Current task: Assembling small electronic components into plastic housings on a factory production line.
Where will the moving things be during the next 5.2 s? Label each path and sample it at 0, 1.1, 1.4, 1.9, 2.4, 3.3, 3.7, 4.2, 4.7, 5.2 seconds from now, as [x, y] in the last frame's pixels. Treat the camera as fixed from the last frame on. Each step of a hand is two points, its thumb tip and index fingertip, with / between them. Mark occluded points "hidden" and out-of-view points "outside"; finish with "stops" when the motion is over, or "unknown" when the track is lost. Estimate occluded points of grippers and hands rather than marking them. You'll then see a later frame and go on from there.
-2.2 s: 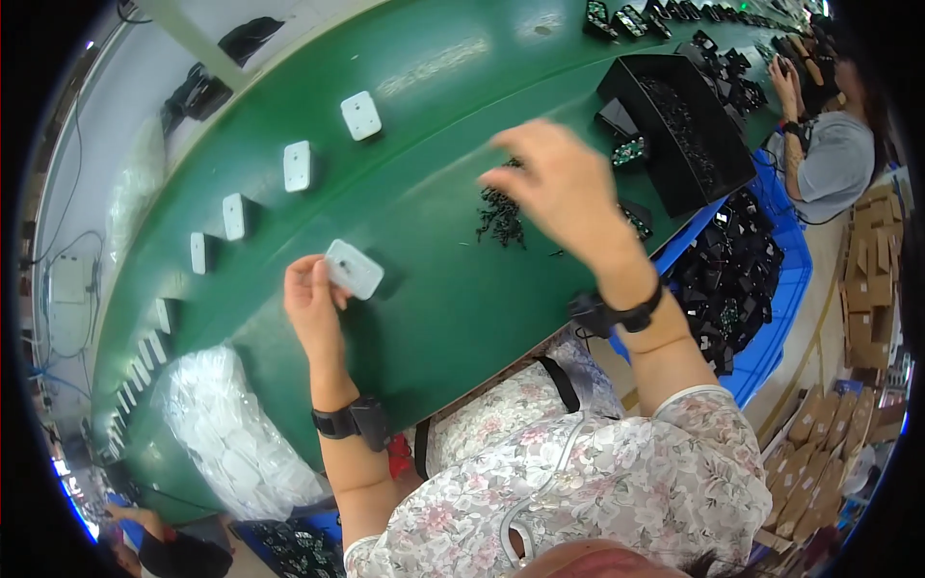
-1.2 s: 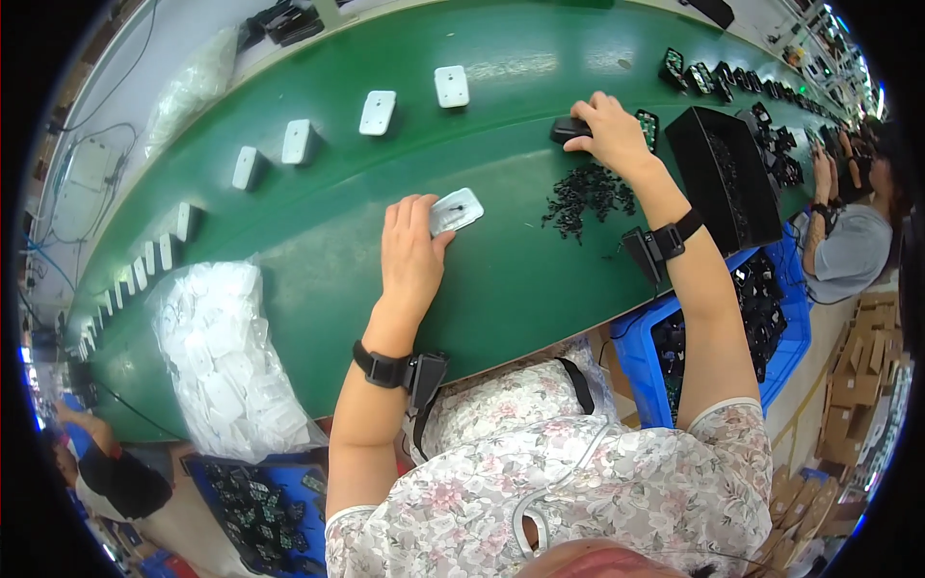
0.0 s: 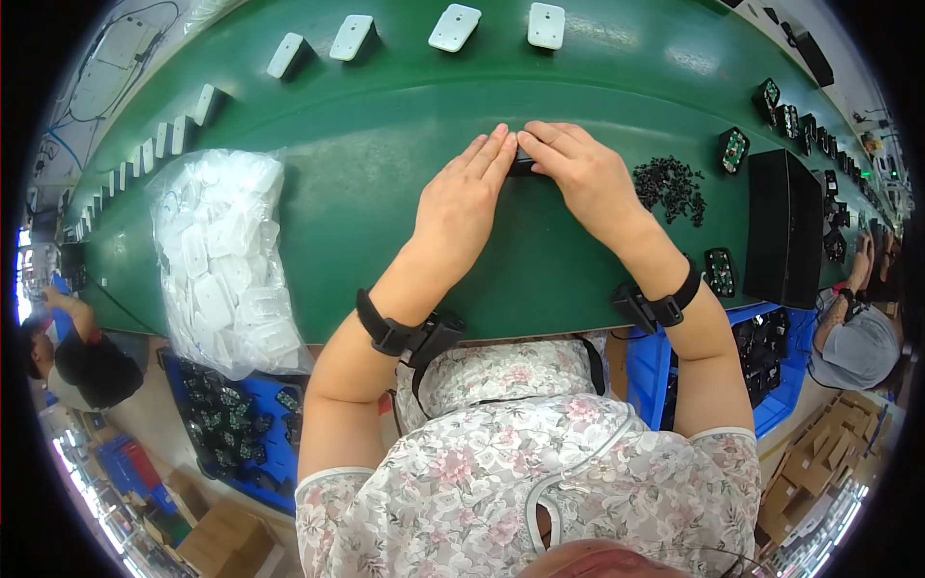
translucent white plastic cover: hidden hidden [558, 176] hidden hidden [603, 38] [594, 36] stops
black housing with circuit board: [522, 159] [558, 158] [552, 153] [548, 157] [558, 156] hidden hidden hidden hidden hidden
translucent white plastic cover: hidden hidden hidden hidden hidden hidden hidden [219, 280] [184, 276] [410, 138]
left hand: [486, 179]/[510, 140] [506, 156]/[524, 121] [485, 150]/[523, 120] [483, 168]/[532, 138] [522, 175]/[534, 130] [584, 36]/[556, 43] [439, 173]/[416, 158] [245, 295]/[214, 282] [210, 300]/[212, 296] [396, 155]/[382, 152]
right hand: [542, 165]/[525, 137] [553, 144]/[547, 123] [560, 152]/[555, 122] [563, 167]/[553, 139] [567, 146]/[552, 122] [667, 203]/[675, 202] [680, 188]/[687, 192] [691, 165]/[692, 158] [664, 149]/[661, 145] [583, 130]/[576, 121]

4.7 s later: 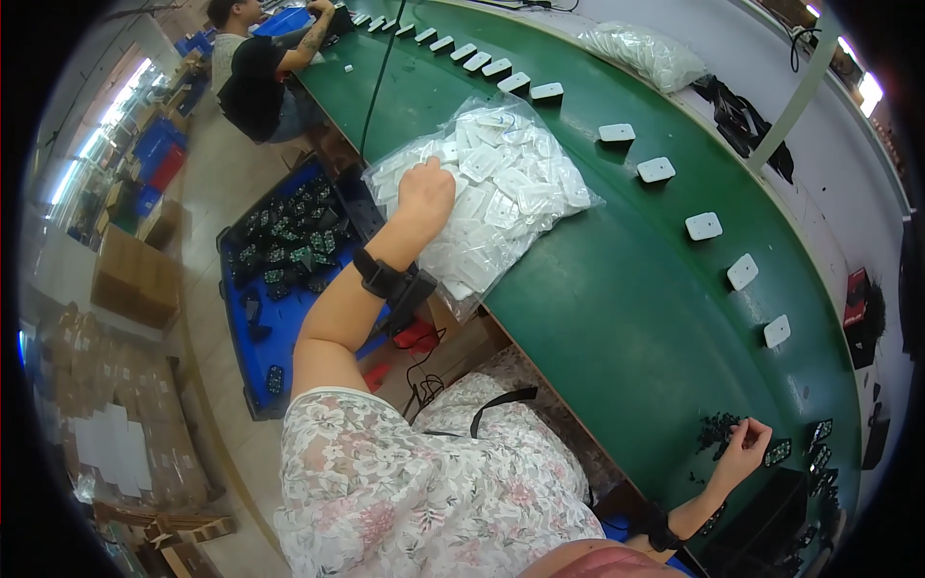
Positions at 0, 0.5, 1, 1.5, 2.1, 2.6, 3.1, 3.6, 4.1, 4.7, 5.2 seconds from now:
translucent white plastic cover: [442, 156] [672, 284] [695, 349] [696, 351] [698, 343] [701, 351] [699, 350] [698, 356] [664, 327] [685, 356] [677, 350]
black housing with circuit board: [778, 452] [778, 452] [778, 452] [778, 452] [778, 452] [778, 452] [778, 452] [778, 452] [769, 460] [723, 358] [695, 350]
small black plastic button: hidden [729, 359] [702, 349] [700, 351] [698, 353] [697, 351] [695, 348] [693, 349] [666, 323] [685, 357] hidden
left hand: [436, 191]/[437, 190] [657, 283]/[653, 273] [690, 356]/[700, 334] [689, 360]/[700, 347] [691, 347]/[693, 345] [691, 353]/[702, 339] [693, 346]/[697, 341] [692, 347]/[700, 334] [671, 300]/[674, 300] [667, 351]/[695, 337] [669, 326]/[703, 328]
right hand: [747, 420]/[747, 417] [734, 366]/[734, 359] [708, 355]/[707, 351] [705, 359]/[706, 356] [701, 360]/[702, 360] [700, 362]/[703, 367] [708, 358]/[719, 360] [697, 361]/[707, 362] [785, 425]/[791, 449] [721, 372]/[738, 353] [690, 370]/[711, 346]

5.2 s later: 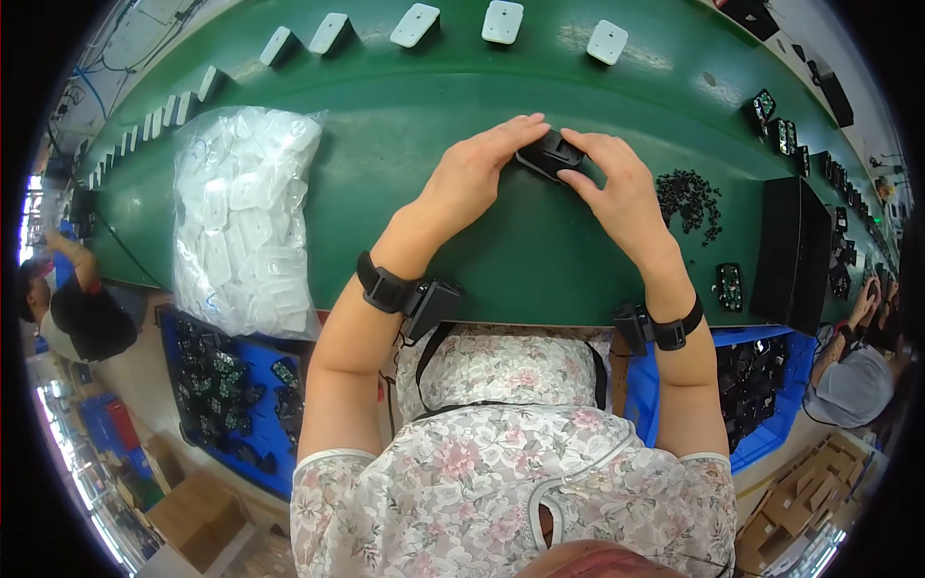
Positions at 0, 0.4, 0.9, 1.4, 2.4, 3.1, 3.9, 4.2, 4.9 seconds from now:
translucent white plastic cover: [535, 168] hidden hidden hidden [585, 147] [638, 54] stops
black housing with circuit board: [552, 153] [550, 160] [547, 161] [551, 164] [578, 129] hidden hidden hidden hidden
translucent white plastic cover: hidden hidden hidden hidden hidden hidden hidden [219, 203] [333, 114]
left hand: [503, 152]/[542, 122] [491, 166]/[543, 139] [487, 174]/[539, 147] [488, 179]/[537, 154] [563, 150]/[551, 124] [626, 48]/[618, 61] [415, 156]/[393, 149] [220, 198]/[205, 193] [321, 138]/[306, 109]
right hand: [569, 173]/[569, 132] [567, 180]/[564, 138] [570, 188]/[562, 145] [573, 192]/[561, 149] [587, 134]/[578, 114] [645, 184]/[663, 172] [673, 147]/[676, 150] [674, 135]/[669, 128] [631, 128]/[627, 114]

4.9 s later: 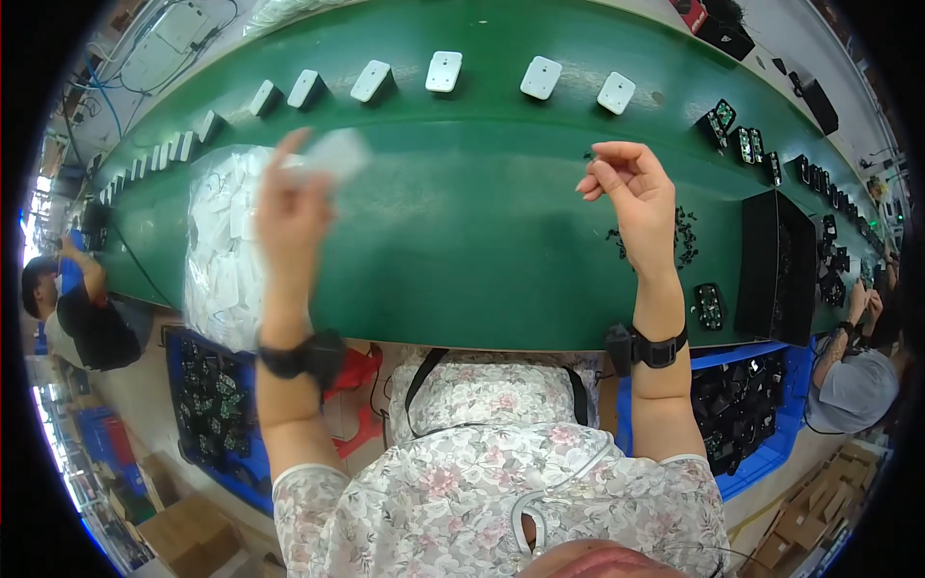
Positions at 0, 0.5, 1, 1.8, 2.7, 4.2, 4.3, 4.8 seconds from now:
translucent white plastic cover: [332, 156] [540, 168] [543, 163] [549, 171] [521, 167] hidden hidden hidden
black housing with circuit board: [711, 130] [711, 130] [711, 130] [711, 130] [711, 130] [538, 194] [538, 195] [549, 194]
small black plastic button: [590, 156] [566, 162] [544, 169] [540, 185] [506, 164] hidden hidden hidden
left hand: [322, 177]/[309, 150] [530, 187]/[543, 175] [528, 186]/[528, 156] [537, 192]/[533, 174] [484, 159]/[488, 152] [491, 201]/[533, 172] [490, 203]/[536, 174] [517, 207]/[538, 172]
right hand: [599, 161]/[596, 148] [556, 187]/[556, 165] [561, 177]/[567, 178] [550, 187]/[560, 188] [609, 119]/[625, 108] [553, 205]/[548, 173] [553, 207]/[545, 175] [559, 192]/[550, 159]

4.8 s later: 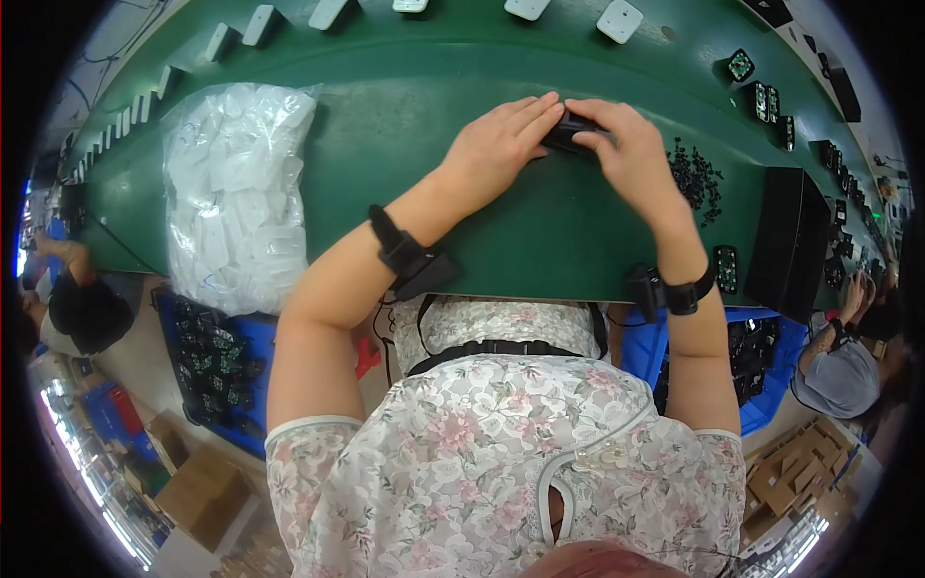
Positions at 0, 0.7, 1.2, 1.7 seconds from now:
translucent white plastic cover: [620, 20] [620, 20] [602, 27] [571, 92]
left hand: [536, 142]/[563, 107] [460, 7]/[449, 17] [486, 12]/[454, 7] [555, 86]/[550, 67]
right hand: [583, 131]/[576, 95] [634, 47]/[643, 20] [626, 38]/[598, 3] [591, 116]/[587, 54]

